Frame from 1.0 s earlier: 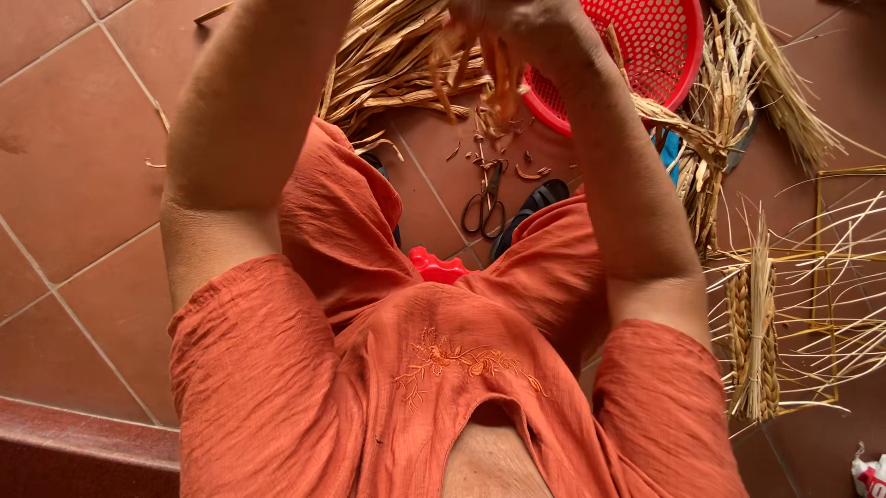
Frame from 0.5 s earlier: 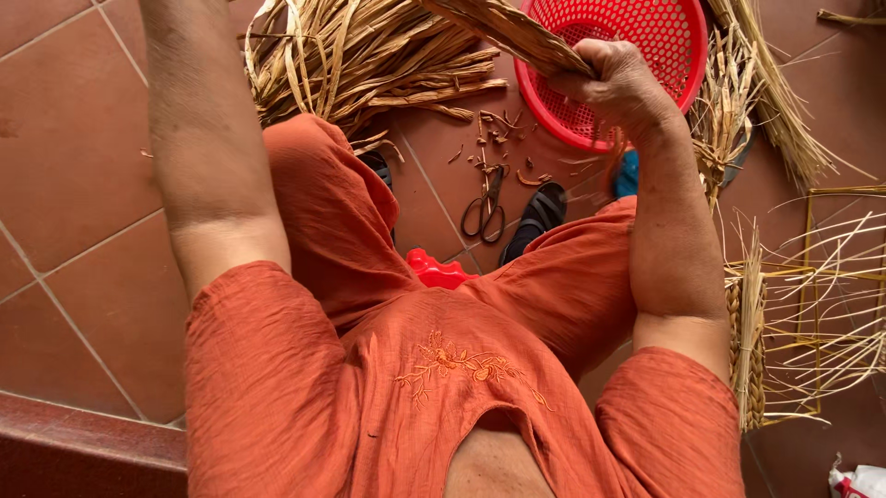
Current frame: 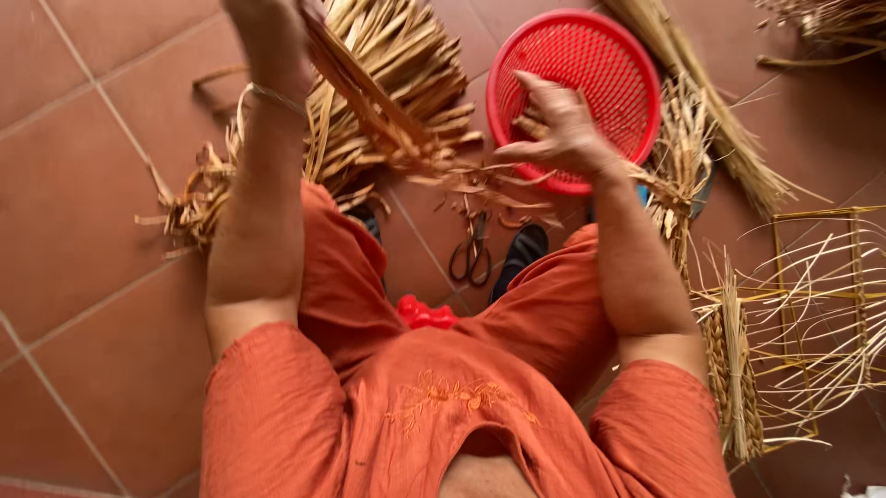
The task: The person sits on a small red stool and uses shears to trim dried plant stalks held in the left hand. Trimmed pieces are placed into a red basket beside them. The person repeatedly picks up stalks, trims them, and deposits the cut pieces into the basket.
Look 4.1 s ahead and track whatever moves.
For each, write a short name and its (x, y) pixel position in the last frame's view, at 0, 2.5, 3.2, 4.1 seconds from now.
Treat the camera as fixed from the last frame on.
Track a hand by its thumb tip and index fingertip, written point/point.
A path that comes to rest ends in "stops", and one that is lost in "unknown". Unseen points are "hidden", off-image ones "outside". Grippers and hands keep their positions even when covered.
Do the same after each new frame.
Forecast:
black metal shears: (473, 249) (473, 249) (472, 245) (489, 144)
bunch of long dried stalks: (357, 90) (390, 138) (397, 70) (372, 108)
left hand: outside (432, 109)/(422, 124) (405, 66)/(402, 69) (403, 82)/(395, 76)
right hand: (495, 162)/(520, 69) (506, 118)/(521, 112) (462, 254)/(480, 236) (491, 145)/(485, 122)

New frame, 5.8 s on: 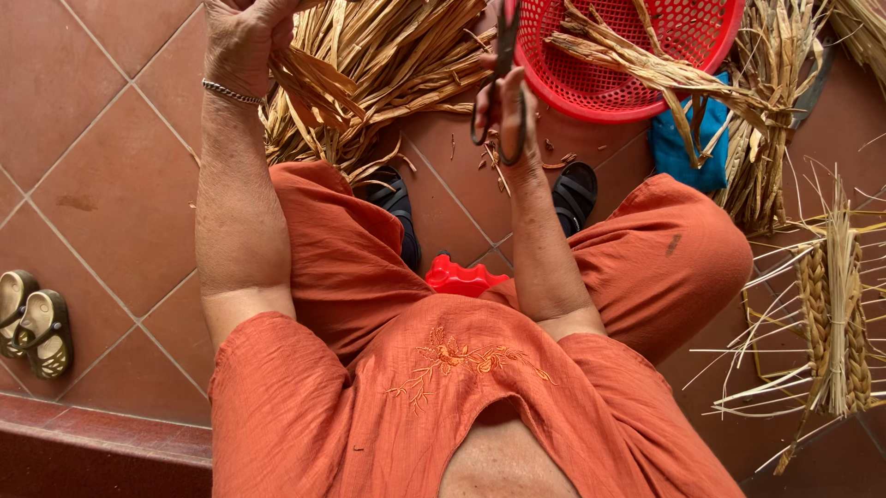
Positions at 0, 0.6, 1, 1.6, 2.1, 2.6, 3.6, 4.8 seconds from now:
black metal shears: (504, 76) (473, 83) (479, 81) (490, 79) (477, 73) (484, 71) (470, 79) (454, 120)
bunch of long dried stalks: (305, 62) (329, 39) (336, 29) (338, 24) (351, 19) (358, 22) (365, 22) (316, 30)
left hand: outside/(291, 14) (315, 3)/(320, 23) (320, 3)/(321, 29) outside/(327, 10) outside/(327, 18) outside/(341, 16) (346, 1)/(351, 18) outside/(286, 9)
right hand: (522, 74)/(485, 59) (488, 66)/(451, 74) (500, 64)/(455, 76) (513, 64)/(466, 63) (513, 66)/(453, 52) (522, 62)/(459, 45) (499, 64)/(445, 73) (450, 125)/(433, 112)

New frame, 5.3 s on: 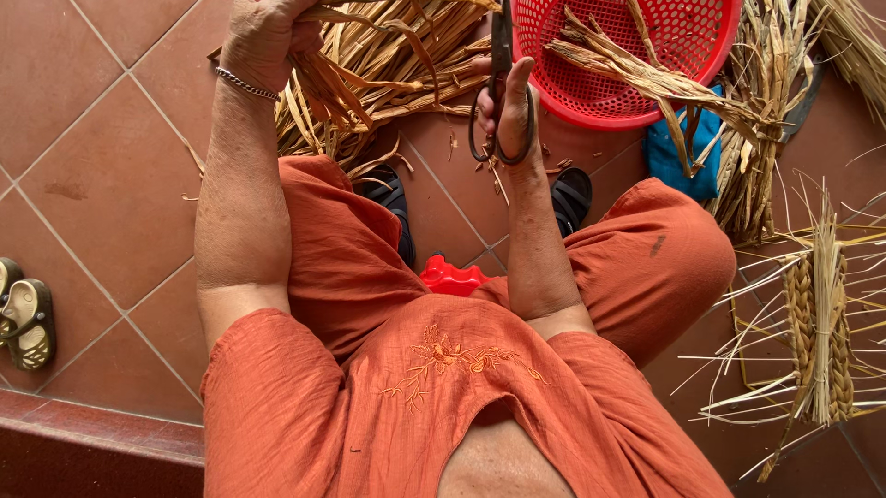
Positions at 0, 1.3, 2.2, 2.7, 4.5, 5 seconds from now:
black metal shears: (501, 83) (466, 95) (479, 88) (475, 91) (539, 121) (520, 137)
bunch of long dried stalks: (325, 35) (334, 36) (339, 30) (329, 31) hidden (736, 86)
left hand: outside/(315, 6) outside/(312, 20) outside/(322, 27) outside/(287, 28) unknown
right hand: (534, 65)/(476, 67) (491, 75)/(440, 89) (511, 78)/(454, 73) (507, 76)/(451, 80) (554, 118)/(513, 117) (537, 117)/(518, 142)

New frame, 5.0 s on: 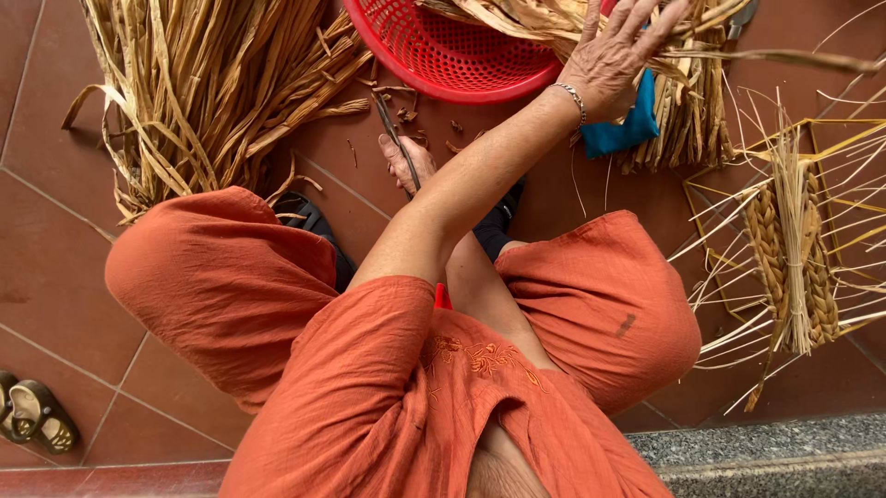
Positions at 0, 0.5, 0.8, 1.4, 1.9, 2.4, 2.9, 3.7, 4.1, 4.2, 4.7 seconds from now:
black metal shears: (395, 138) (431, 144) (405, 133) (346, 90) (242, 108) (214, 84) (249, 65) (246, 82) (262, 70) (270, 64) (259, 107)
bunch of long dried stalks: (609, 28) (524, 30) stops
small bunch of flat dried stalks: hidden (336, 105) (320, 119) (267, 80) (150, 122) (55, 105) (125, 61) (116, 78) (142, 93) (155, 83) (226, 74)
left hand: (633, 62)/outside (292, 29)/(303, 49) (328, 109)/(310, 86) (274, 96)/(273, 98) (196, 155)/(211, 117) (107, 116)/(98, 57) (170, 71)/(183, 54) (172, 92)/(192, 85) (195, 106)/(214, 105) (198, 92)/(219, 98) (254, 97)/(258, 99)
right hand: (400, 114)/(398, 140) (403, 107)/(416, 137) (378, 111)/(391, 136) (317, 85)/(324, 73) (203, 136)/(189, 90) (166, 112)/(149, 52) (215, 72)/(220, 9) (213, 106)/(240, 58) (237, 75)/(247, 47) (247, 69)/(245, 29) (209, 125)/(226, 40)

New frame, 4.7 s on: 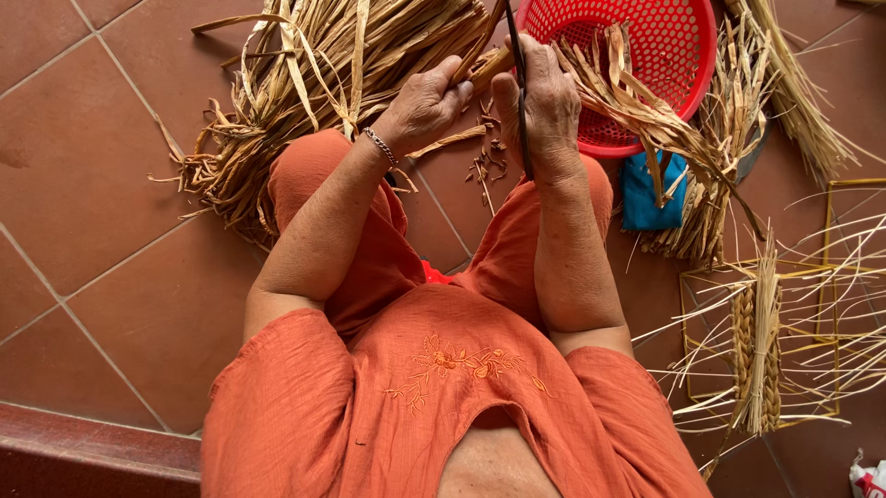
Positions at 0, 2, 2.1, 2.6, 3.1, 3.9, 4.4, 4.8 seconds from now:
black metal shears: (521, 83) (616, 151) (627, 156) (636, 135) (560, 108) (535, 115) (526, 114) (516, 116)
small bunch of flat dried stalks: (478, 58) (454, 137) (456, 140) (452, 124) (477, 73) (472, 75) (459, 80) (437, 80)
left hand: (468, 83)/(463, 86) (441, 129)/(443, 123) (441, 147)/(443, 143) (456, 137)/(451, 128) (485, 67)/(497, 67) (486, 75)/(495, 83) (476, 84)/(483, 94) (464, 77)/(473, 67)
right hand: (500, 76)/(514, 37) (676, 117)/(615, 122) (697, 130)/(623, 134) (693, 128)/(611, 120) (566, 87)/(535, 77) (531, 103)/(510, 98) (526, 108)/(502, 98) (521, 113)/(493, 82)

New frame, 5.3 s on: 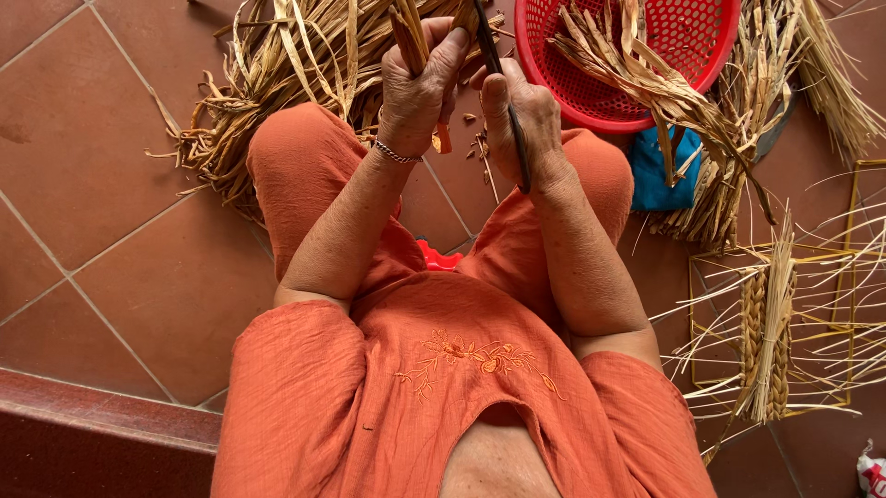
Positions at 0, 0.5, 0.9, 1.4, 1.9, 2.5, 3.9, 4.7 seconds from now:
black metal shears: (501, 86) (503, 83) (493, 76) (489, 73) (526, 65) (543, 60) (515, 51) (500, 60)
small bunch of flat dried stalks: (429, 41) (434, 45) (421, 42) (412, 42) (459, 81) (368, 8) (428, 0) (427, 14)
left hand: (454, 36)/(466, 30) (459, 47)/(468, 52) (446, 43)/(455, 49) (437, 40)/(449, 40) (483, 81)/(487, 79) outside/(370, 4) (452, 5)/outside (459, 17)/(464, 5)
right hand: (495, 80)/(480, 74) (502, 74)/(479, 82) (500, 60)/(473, 70) (491, 64)/(464, 65) (545, 36)/(499, 44) (558, 46)/(518, 53) (468, 73)/(476, 31) (494, 53)/(472, 44)

